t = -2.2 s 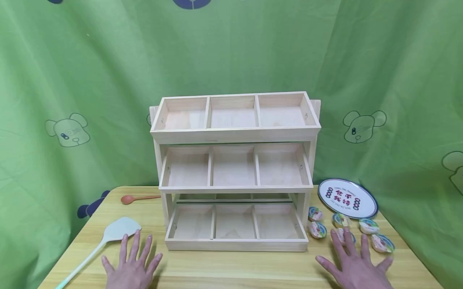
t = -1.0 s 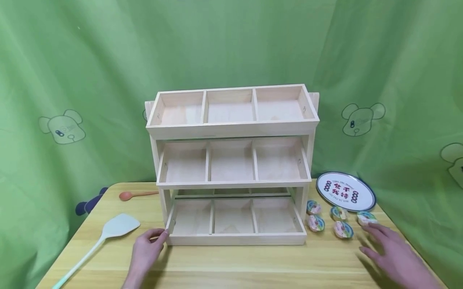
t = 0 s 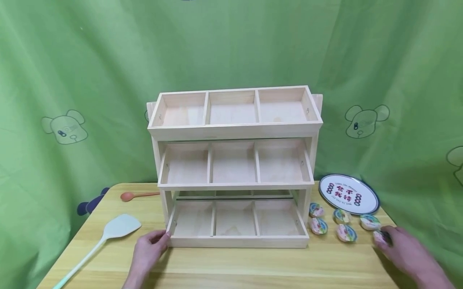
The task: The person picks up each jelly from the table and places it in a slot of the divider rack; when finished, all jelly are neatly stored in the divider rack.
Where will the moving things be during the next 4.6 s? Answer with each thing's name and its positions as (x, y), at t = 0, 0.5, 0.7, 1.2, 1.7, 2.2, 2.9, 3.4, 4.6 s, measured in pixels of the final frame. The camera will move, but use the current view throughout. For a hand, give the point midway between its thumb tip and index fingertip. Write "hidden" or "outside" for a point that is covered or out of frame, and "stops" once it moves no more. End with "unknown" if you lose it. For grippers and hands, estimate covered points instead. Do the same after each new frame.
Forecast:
jelly cup with colorful lid: (381, 238) (377, 239) (371, 238) (357, 238) (340, 238) (326, 233) (302, 224) (286, 221) (260, 217)
right hand: (387, 232) (379, 233) (374, 233) (359, 236) (343, 236) (328, 232) (305, 222) (291, 220) (266, 217)

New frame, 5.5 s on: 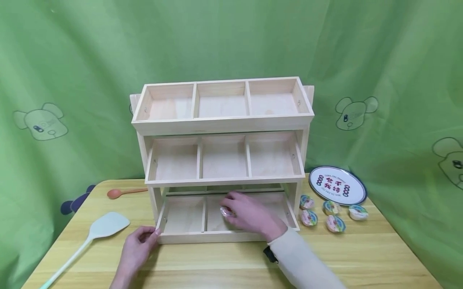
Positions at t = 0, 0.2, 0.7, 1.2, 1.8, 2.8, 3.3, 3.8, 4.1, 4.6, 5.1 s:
jelly cup with colorful lid: (226, 212) (221, 211) (206, 210) (190, 211) (176, 209) (170, 210) (173, 210) (175, 211) stops
right hand: (234, 211) (228, 210) (214, 209) (198, 210) (185, 207) (181, 211) (185, 213) (185, 211) (188, 209) (202, 211) (212, 215)

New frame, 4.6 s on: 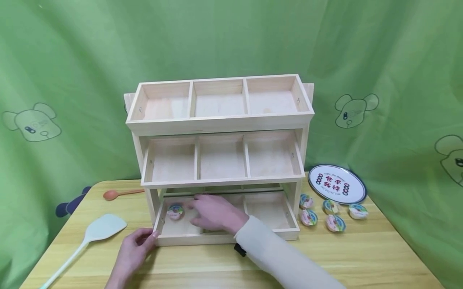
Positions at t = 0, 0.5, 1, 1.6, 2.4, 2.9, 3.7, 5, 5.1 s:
right hand: (201, 212) (210, 216) (219, 223) (235, 229) (257, 226) (271, 224) (305, 223) (336, 221) (336, 221)

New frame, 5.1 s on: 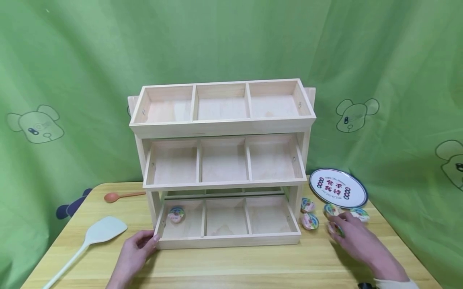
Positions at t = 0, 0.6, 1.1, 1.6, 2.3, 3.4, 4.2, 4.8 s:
jelly cup with colorful lid: (336, 229) (335, 230) (335, 234) (329, 234) (315, 233) (279, 228) (261, 227) (247, 227)
right hand: (337, 225) (338, 229) (338, 233) (331, 232) (315, 230) (281, 226) (264, 225) (250, 226)

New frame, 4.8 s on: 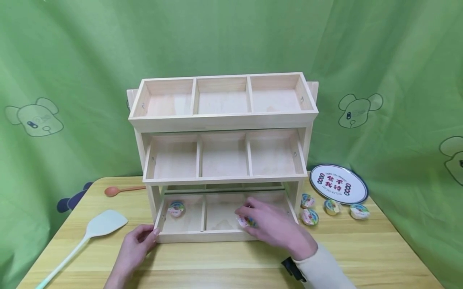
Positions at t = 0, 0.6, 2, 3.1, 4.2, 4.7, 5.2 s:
jelly cup with colorful lid: (247, 222) (231, 218) (190, 219) stops
right hand: (250, 221) (235, 218) (195, 218) (192, 221) (224, 208) (240, 210) (254, 214)

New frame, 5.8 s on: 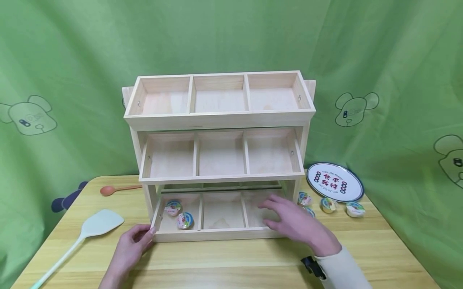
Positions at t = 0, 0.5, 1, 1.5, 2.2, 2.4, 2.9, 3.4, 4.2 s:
jelly cup with colorful lid: (308, 213) (308, 213) (308, 213) (307, 216) (308, 216) (310, 218) (312, 219) (309, 218) (285, 217)
right hand: (271, 213) (293, 210) (309, 209) (311, 214) (312, 214) (314, 217) (315, 216) (310, 214) (288, 216)

